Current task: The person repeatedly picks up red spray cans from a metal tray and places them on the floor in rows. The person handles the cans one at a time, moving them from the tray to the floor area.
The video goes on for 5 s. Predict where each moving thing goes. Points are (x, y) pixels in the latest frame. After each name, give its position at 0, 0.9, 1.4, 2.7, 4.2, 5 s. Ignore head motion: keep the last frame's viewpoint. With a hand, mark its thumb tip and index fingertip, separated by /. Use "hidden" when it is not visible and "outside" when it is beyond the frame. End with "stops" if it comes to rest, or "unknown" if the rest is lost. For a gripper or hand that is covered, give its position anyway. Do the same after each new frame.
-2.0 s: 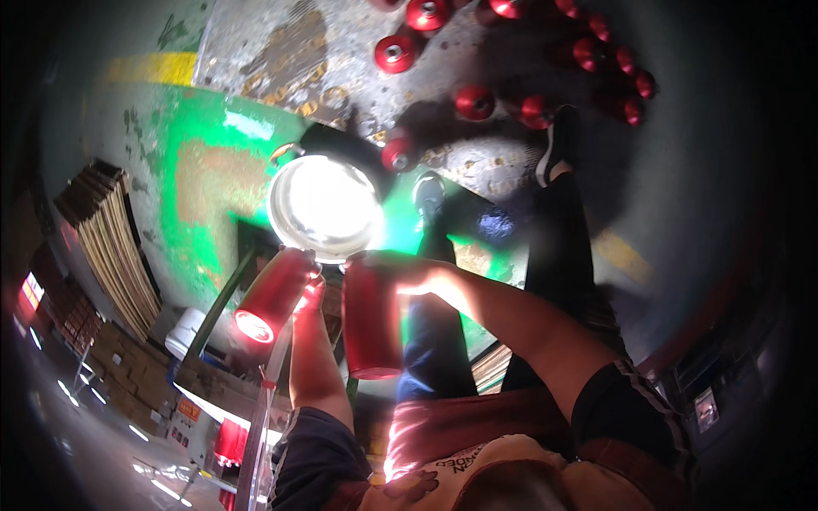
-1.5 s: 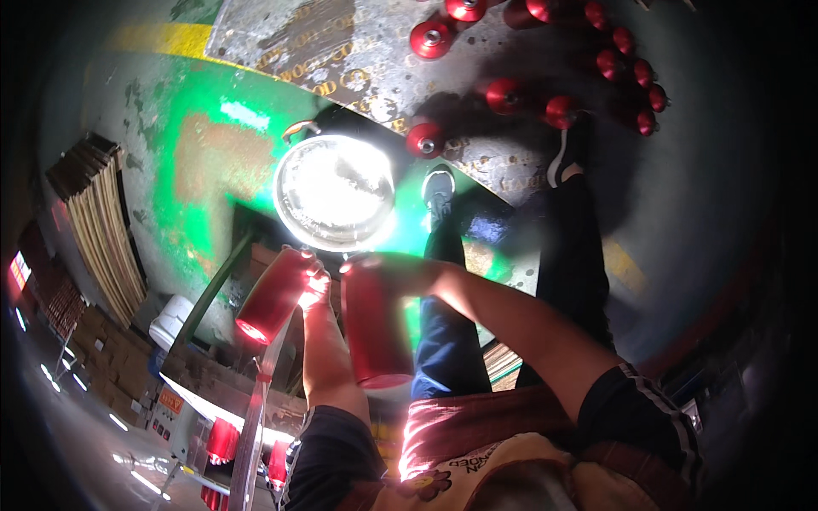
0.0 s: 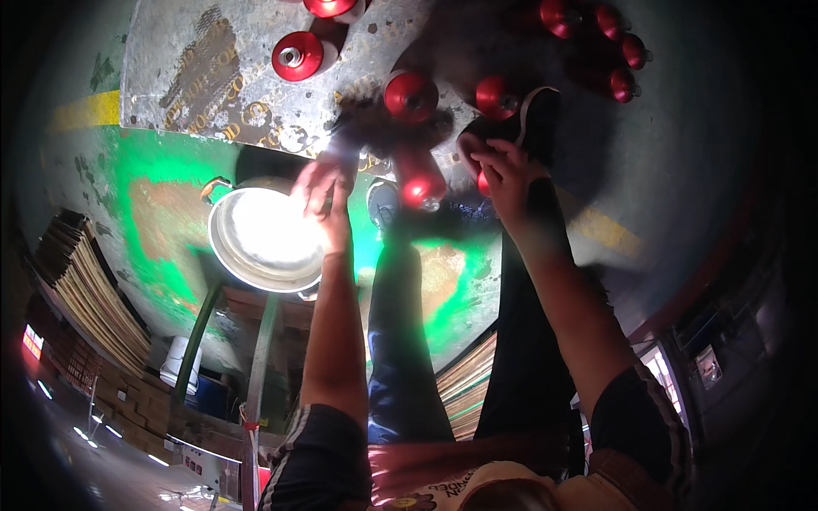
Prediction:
red metal can: (327, 179) (379, 209) (370, 379) outside outside hidden
red metal can: (489, 172) (492, 146) (600, 280) (359, 502) outside hidden
red metal can: (496, 96) (492, 91) (606, 215) (335, 501) outside hidden
red metal can: (421, 185) (417, 165) (387, 271) (322, 508) outside hidden
left hand: (347, 178)/(345, 168) (438, 199)/(428, 162) (377, 294)/(384, 279) (324, 498)/(319, 495) (351, 510)/(356, 503) (563, 98)/(566, 56)
right hand: (479, 163)/(476, 154) (488, 101)/(494, 86) (608, 275)/(619, 251) (345, 503)/(337, 498) outside (617, 179)/(637, 152)

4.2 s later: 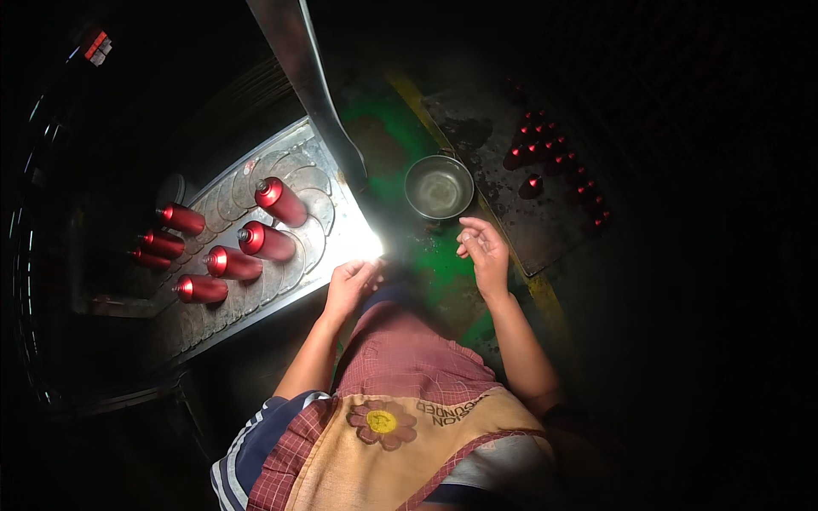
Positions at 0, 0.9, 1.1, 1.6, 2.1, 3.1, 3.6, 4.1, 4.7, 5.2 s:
red metal can: (513, 160) (513, 160) (513, 160) (513, 160) (513, 160) (513, 160) (513, 160) (513, 160) (511, 141) (438, 197)
red metal can: (583, 193) (583, 193) (583, 193) (578, 190) (465, 187) (453, 180) (505, 164) (508, 165) stops
red metal can: (599, 225) (599, 225) (599, 225) (602, 225) (528, 197) (541, 183) (554, 183) (565, 184) stops
red metal can: (564, 157) (564, 157) (564, 157) (564, 157) (564, 157) (564, 157) (564, 157) (564, 157) (569, 159) (509, 182)
left hand: (370, 262)/(380, 267) (575, 183)/(579, 178) (576, 204)/(589, 197) (573, 190)/(577, 184) (457, 167)/(470, 174) (450, 170)/(445, 171) (513, 172)/(514, 163) (516, 166)/(520, 157) (517, 143)/(518, 135) (434, 176)/(442, 178)
right hand: (463, 238)/(460, 223) (590, 243)/(601, 239) (588, 230)/(599, 224) (605, 233)/(611, 227) (527, 187)/(514, 190) (560, 174)/(553, 174) (568, 187)/(568, 181) (563, 191)/(564, 180) (569, 163)/(571, 153) (514, 170)/(502, 172)

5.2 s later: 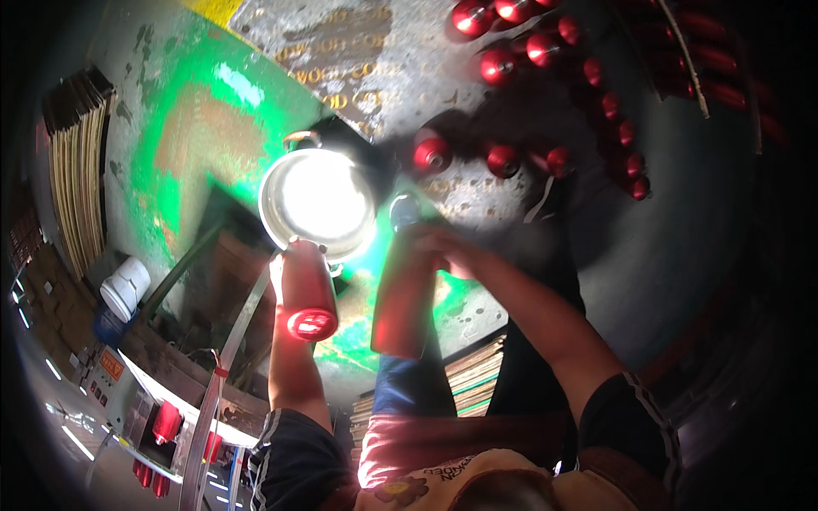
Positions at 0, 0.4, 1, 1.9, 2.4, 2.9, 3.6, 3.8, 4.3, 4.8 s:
red metal can: (308, 290) (262, 306) (301, 272) (357, 177) (399, 115) stops
red metal can: (406, 294) (325, 331) (418, 280) (502, 208) stops
red metal can: (497, 65) (497, 65) (497, 65) (497, 65) (497, 63) (360, 287) (242, 302) (244, 303) (403, 212) (439, 205)
red metal can: (542, 49) (542, 49) (542, 49) (542, 49) (553, 59) (520, 222) (311, 342) (320, 338) (492, 252) (504, 247)
left hand: (285, 263)/(300, 249) (272, 270)/(283, 261) (272, 253)/(281, 238) (444, 115)/(455, 93) (509, 86)/(519, 66) (295, 272)/(308, 234) (247, 269)/(261, 256) (247, 269)/(260, 257) (413, 226)/(420, 206) (448, 223)/(459, 217)
right hand: (419, 245)/(398, 235) (312, 285)/(295, 282) (427, 266)/(414, 242) (529, 166)/(530, 143) (543, 55)/(541, 40) (567, 183)/(537, 160) (298, 290)/(281, 291) (318, 285)/(301, 281) (475, 257)/(482, 247) (491, 249)/(494, 242)

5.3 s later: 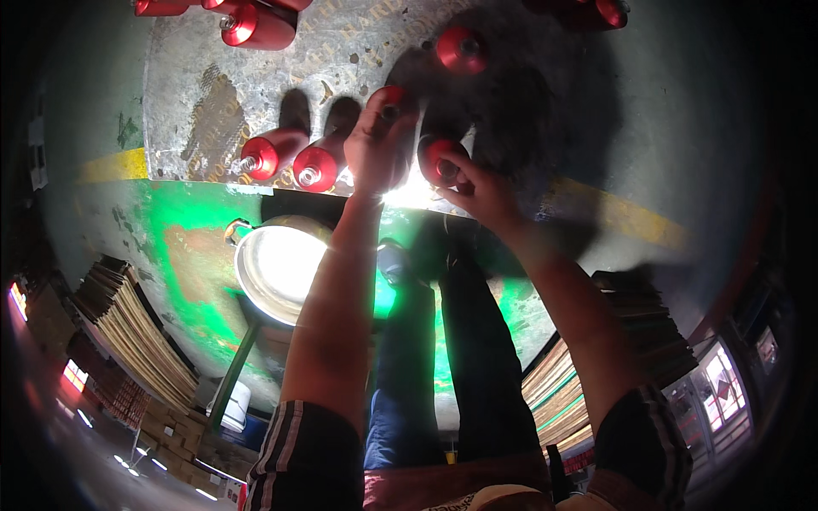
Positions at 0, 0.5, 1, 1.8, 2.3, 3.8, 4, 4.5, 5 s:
red metal can: (390, 110) (375, 320) outside outside outside hidden hidden hidden hidden
red metal can: (441, 160) (509, 307) outside outside outside hidden hidden hidden hidden
red metal can: (375, 280) (365, 373) (387, 479) outside outside hidden hidden hidden hidden
red metal can: (514, 266) (532, 353) outside outside outside hidden hidden hidden hidden
red metal can: (610, 11) (610, 11) (610, 11) (610, 11) (610, 11) (610, 11) (610, 11) (610, 11) outside
left hand: (407, 119)/(382, 94) (385, 348)/(384, 333) outside outside outside (507, 303)/(519, 271) outside outside outside
right hand: (444, 188)/(446, 161) (513, 341)/(518, 317) outside outside outside (685, 275)/(684, 246) (730, 156)/(718, 123) outside outside

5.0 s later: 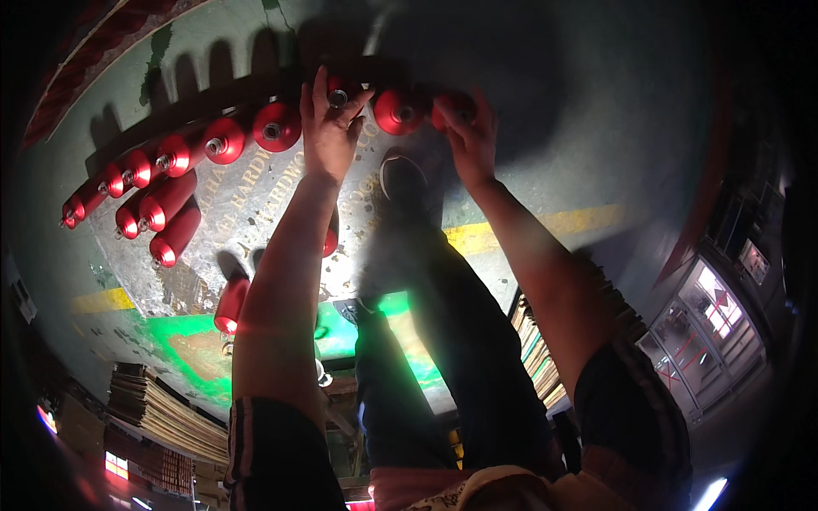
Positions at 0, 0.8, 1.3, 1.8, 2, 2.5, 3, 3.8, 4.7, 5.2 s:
red metal can: (337, 98) (301, 383) (298, 442) (310, 430) (324, 398) (306, 273) hidden hidden (296, 312) (296, 312)
red metal can: (454, 111) (429, 314) (332, 440) (337, 422) (361, 355) (368, 265) (362, 288) stops
red metal can: (276, 126) (276, 126) (276, 126) (276, 126) (276, 126) (276, 126) (276, 126) (281, 301) (288, 439) (208, 335)
red metal can: (399, 111) (399, 111) (399, 111) (399, 111) (399, 111) (399, 111) (399, 111) (443, 242) (318, 446) (252, 255)
left hand: (356, 120)/(371, 91) (246, 413)/(253, 398) (278, 429)/(285, 424) (286, 420)/(290, 417) (284, 408)/(286, 396) (321, 286)/(313, 278) (304, 227)/(294, 203) (234, 349)/(219, 319) (273, 418)/(273, 404) (191, 358)/(179, 342)
right hand: (437, 127)/(435, 102) (450, 333)/(438, 298) (309, 437)/(301, 431) (310, 411)/(305, 406) (351, 351)/(340, 334) (375, 281)/(357, 283) (412, 171)/(405, 141) (489, 263)/(489, 220) (290, 426)/(285, 425) (273, 266)/(244, 241)

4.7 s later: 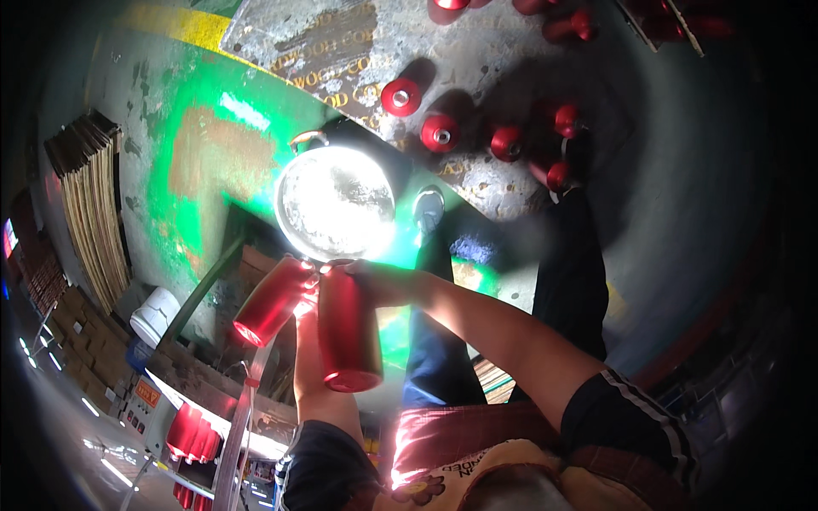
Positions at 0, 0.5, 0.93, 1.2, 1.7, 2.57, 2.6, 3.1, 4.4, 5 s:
red metal can: (567, 120) (567, 120) (567, 120) (567, 120) (567, 120) (567, 120) (567, 120) (567, 120) (567, 120) (555, 181)
red metal can: (557, 175) (557, 175) (557, 175) (557, 175) (557, 175) (557, 175) (557, 175) (557, 175) (490, 183) hidden
red metal can: (272, 301) (443, 64) (483, 59) (497, 67) stops
red metal can: (349, 326) (605, 76) (598, 90) (600, 92) (600, 92) (600, 92) (600, 92) (600, 92) (601, 174) (608, 223)
red metal can: outside outside outside outside (433, 5) (285, 310) (282, 312) (276, 312) (491, 70) (491, 70)
red metal can: (579, 26) (579, 26) (579, 26) (579, 26) (584, 31) (372, 308) (366, 311) (353, 326) (604, 97) (604, 97)
left hand: (283, 257)/(304, 239) (393, 55)/(377, 39) (495, 81)/(501, 64) (473, 39)/(471, 13) (438, 12)/outside (280, 268)/(295, 249) (281, 270)/(296, 252) (285, 279)/(301, 263) (491, 191)/(494, 184) (489, 163)/(486, 149)
right hand: (347, 267)/(324, 267) (620, 94)/(626, 71) (583, 105)/(587, 86) (587, 85)/(588, 60) (578, 39)/(582, 19) (388, 266)/(369, 263) (380, 269)/(362, 266) (356, 281)/(337, 277) (593, 167)/(598, 158) (549, 202)/(546, 189)

